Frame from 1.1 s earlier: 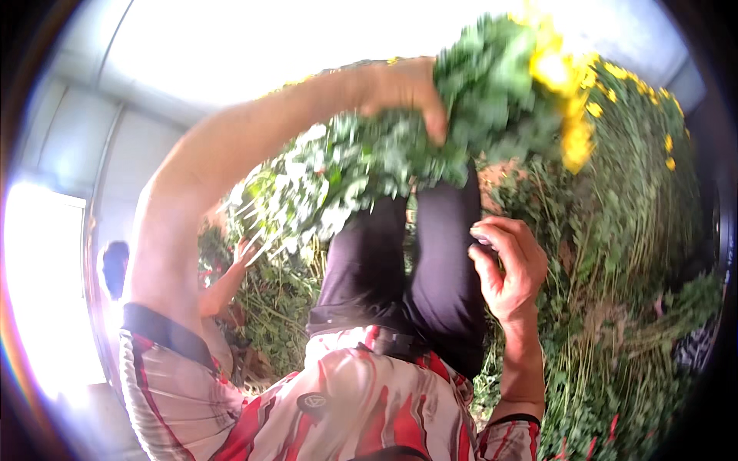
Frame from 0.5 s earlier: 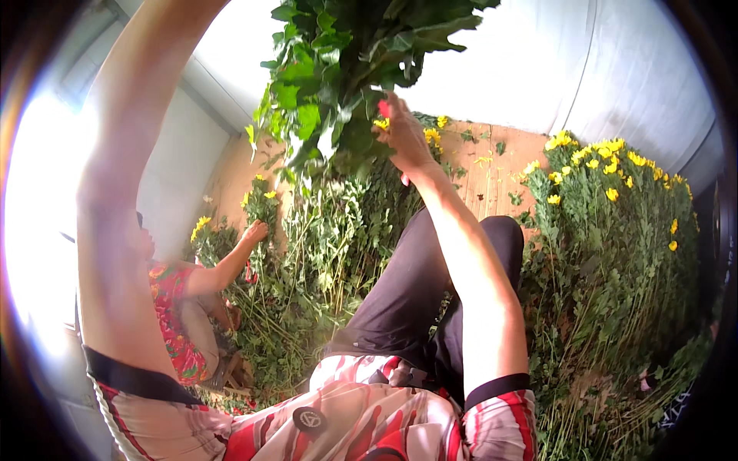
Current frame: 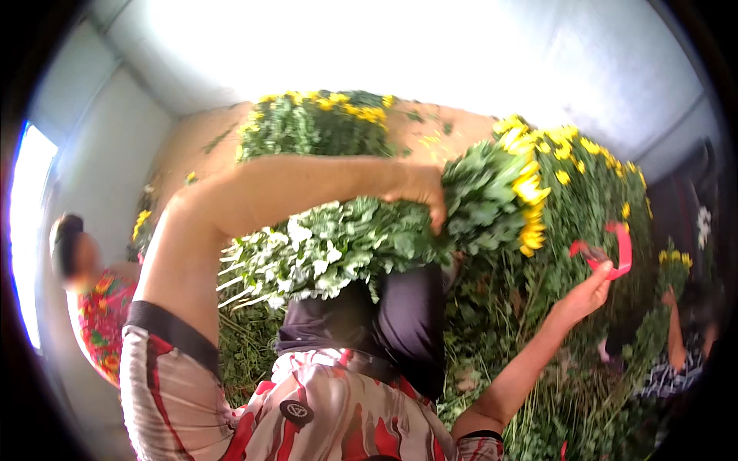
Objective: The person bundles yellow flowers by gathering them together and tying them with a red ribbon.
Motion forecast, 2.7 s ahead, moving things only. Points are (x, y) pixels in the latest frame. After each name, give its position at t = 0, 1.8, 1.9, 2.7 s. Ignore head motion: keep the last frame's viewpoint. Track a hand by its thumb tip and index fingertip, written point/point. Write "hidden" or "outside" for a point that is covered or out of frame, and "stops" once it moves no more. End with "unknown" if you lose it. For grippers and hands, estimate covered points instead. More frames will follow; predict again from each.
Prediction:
bunch of yellow flowers: (404, 228) (426, 199) (414, 192) (365, 233)
red ribbon: (620, 254) (623, 289) (596, 292) (406, 232)
left hand: (439, 232)/(443, 221) (375, 246)/(385, 213) (378, 244)/(392, 211) (406, 256)/(410, 236)
right hand: (600, 255)/(590, 242) (603, 291)/(601, 295) (593, 299)/(594, 305) (400, 216)/(402, 228)

